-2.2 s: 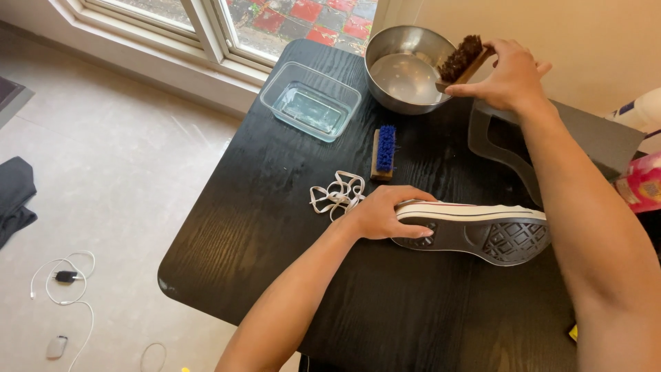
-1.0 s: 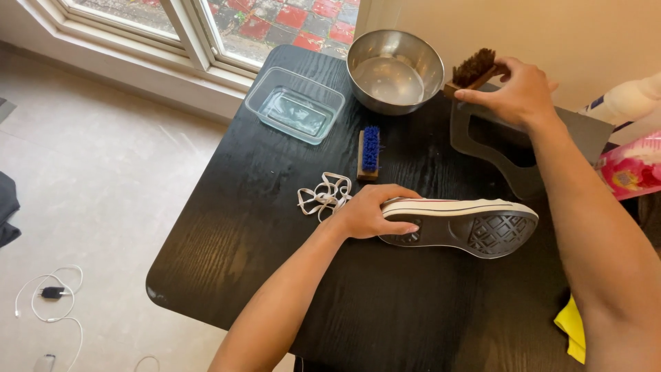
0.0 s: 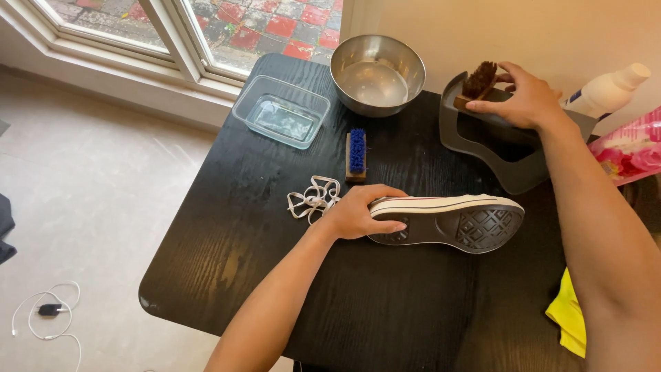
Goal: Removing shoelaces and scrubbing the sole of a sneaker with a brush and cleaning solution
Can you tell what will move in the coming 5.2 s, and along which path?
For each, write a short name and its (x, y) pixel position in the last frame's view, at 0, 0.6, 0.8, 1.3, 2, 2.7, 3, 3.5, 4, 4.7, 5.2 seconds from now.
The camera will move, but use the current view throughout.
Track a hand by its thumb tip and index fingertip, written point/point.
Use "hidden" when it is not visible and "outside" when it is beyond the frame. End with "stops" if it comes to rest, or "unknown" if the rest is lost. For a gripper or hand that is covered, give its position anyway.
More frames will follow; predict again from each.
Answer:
sneaker with dark sole and white rim: (447, 222) (448, 222) (448, 223) (437, 226) (445, 226) (444, 224) (439, 219) (447, 208) (448, 211) (434, 209) (431, 205)
white shoelace: (314, 198) (314, 198) (314, 198) (314, 198) (314, 198) (289, 189) (259, 212) stops
left hand: (402, 225)/(406, 198) (401, 226)/(407, 199) (402, 227)/(407, 200) (395, 211)/(395, 187) (316, 158)/(305, 138) (295, 206)/(290, 195) (379, 251)/(392, 183) (407, 240)/(402, 183) (388, 245)/(398, 183) (401, 237)/(401, 179) (401, 235)/(400, 177)
right hand: (470, 104)/(500, 63) (456, 105)/(497, 52) (439, 106)/(465, 66) (445, 223)/(439, 189) (478, 228)/(476, 196) (488, 235)/(483, 192) (484, 218)/(480, 200) (487, 196)/(482, 186) (298, 223)/(294, 178) (360, 148)/(365, 123) (343, 185)/(347, 125)

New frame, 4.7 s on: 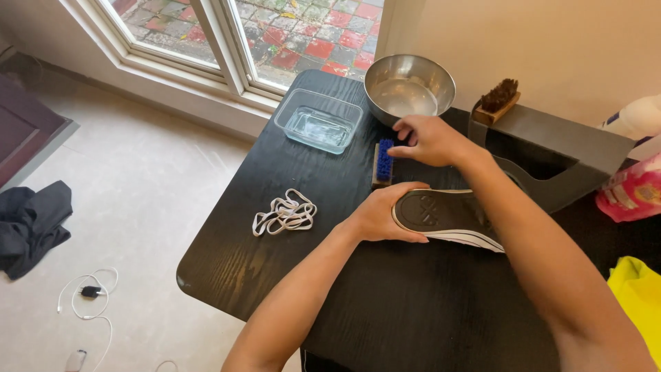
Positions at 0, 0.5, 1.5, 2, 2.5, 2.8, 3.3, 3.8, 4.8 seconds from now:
wooden brush with blue bristles: (383, 162) (378, 164) (398, 140) (407, 143) (414, 146) (408, 128) (350, 88) (328, 96) (316, 114)
sneaker with dark sole and white rim: (460, 217) (457, 213) (462, 217) (464, 218) (466, 218) (465, 218) (444, 213) (423, 210) (484, 215)
right hand: (390, 156)/(396, 133) (371, 192)/(378, 135) (385, 167)/(402, 120) (395, 171)/(407, 130) (405, 172)/(416, 124) (400, 158)/(413, 102) (346, 113)/(357, 65) (321, 120)/(322, 88) (301, 134)/(333, 96)

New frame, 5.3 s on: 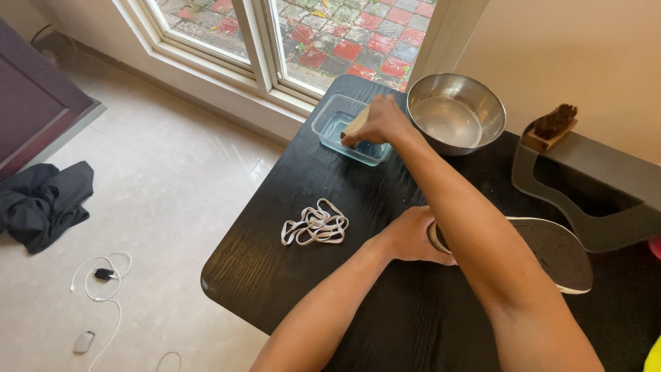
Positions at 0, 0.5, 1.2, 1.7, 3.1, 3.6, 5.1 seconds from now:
wooden brush with blue bristles: (356, 125) (355, 128) (353, 128) (361, 113) (368, 120) (374, 109) (591, 234)
sneaker with dark sole and white rim: (537, 251) (534, 251) (531, 251) (541, 252) (461, 237) (459, 236) (537, 251)
left hand: (459, 266)/(461, 220) (456, 264)/(458, 220) (458, 261)/(455, 222) (464, 263)/(469, 211) (463, 262)/(468, 211) (464, 261)/(467, 212) (484, 275)/(485, 220)
right hand: (338, 145)/(375, 110) (334, 144)/(376, 112) (330, 141)/(377, 112) (339, 120)/(383, 108) (351, 125)/(372, 93) (355, 115)/(381, 64) (568, 239)/(609, 218)

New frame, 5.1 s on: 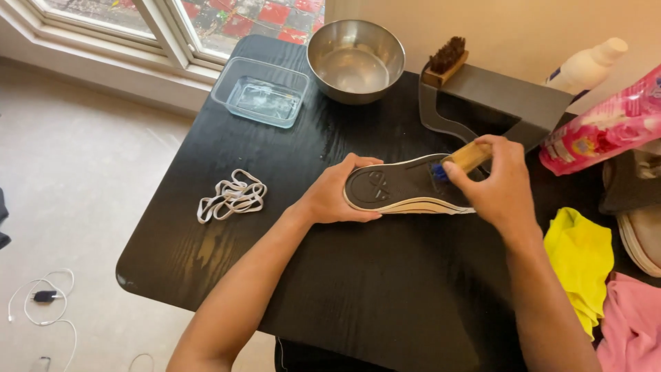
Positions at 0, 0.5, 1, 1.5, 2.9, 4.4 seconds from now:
wooden brush with blue bristles: (463, 160) (452, 172) (439, 172) (459, 165) (440, 181) (439, 180)
sneaker with dark sole and white rim: (418, 186) (418, 193) (413, 200) (421, 205) (418, 213) (419, 215)
left hand: (379, 219)/(373, 168) (384, 229)/(378, 176) (380, 235)/(372, 186) (382, 246)/(375, 196) (383, 254)/(374, 201) (385, 255)/(379, 206)
right hand: (444, 169)/(476, 143) (441, 185)/(455, 154) (431, 184)/(449, 157) (443, 178)/(459, 152) (434, 191)/(446, 164) (430, 196)/(443, 164)

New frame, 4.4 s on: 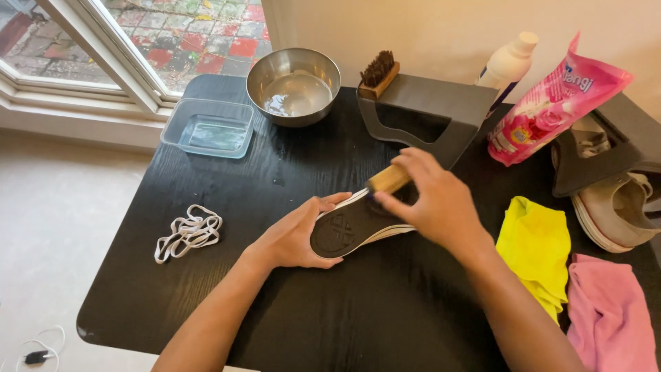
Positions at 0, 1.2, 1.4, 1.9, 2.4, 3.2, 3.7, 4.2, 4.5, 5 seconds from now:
wooden brush with blue bristles: (388, 181) (421, 210) (439, 201) (425, 175) (420, 175) (397, 178) (397, 178) (404, 172) (380, 197) (388, 204)
left hand: (341, 262)/(332, 213) (339, 259)/(329, 211) (340, 257)/(331, 211) (341, 261)/(347, 195) (341, 260)/(348, 193) (341, 261)/(348, 194) (341, 265)/(347, 199) stops
right hand: (380, 198)/(392, 165) (412, 225)/(427, 195) (428, 209)/(451, 203) (411, 181)/(431, 161) (409, 187)/(420, 161) (389, 193)/(398, 160) (388, 193)/(398, 160) (394, 187)/(404, 157) (376, 213)/(380, 176) (380, 220)/(389, 186)

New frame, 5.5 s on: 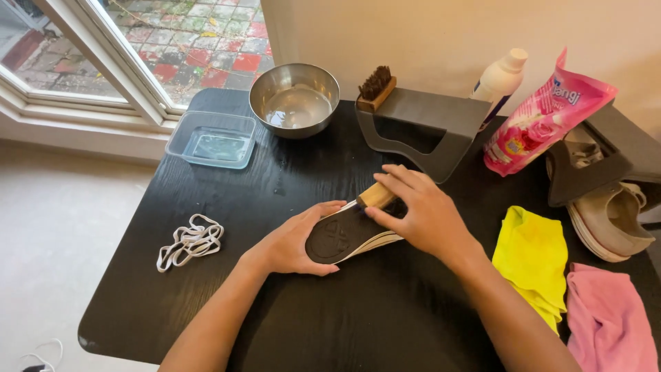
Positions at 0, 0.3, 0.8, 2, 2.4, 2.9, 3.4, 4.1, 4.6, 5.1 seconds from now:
wooden brush with blue bristles: (377, 196) (415, 183) (415, 213) (397, 175) (388, 180) (376, 213) (425, 196) (421, 190) (384, 199) (413, 176)
left hand: (337, 272)/(342, 207) (332, 269)/(338, 207) (316, 260)/(321, 206) (332, 265)/(332, 208) (333, 267)/(331, 212) (334, 267)/(331, 210) (331, 264)/(335, 201) (327, 266)/(336, 204) (334, 271)/(340, 210) (335, 273)/(341, 211)
right hand: (375, 207)/(380, 173) (404, 193)/(413, 171) (409, 226)/(414, 197) (383, 192)/(398, 167) (375, 198)/(388, 171) (373, 228)/(384, 197) (414, 217)/(427, 188) (412, 208)/(426, 179) (382, 211)/(395, 179) (399, 193)/(414, 168)

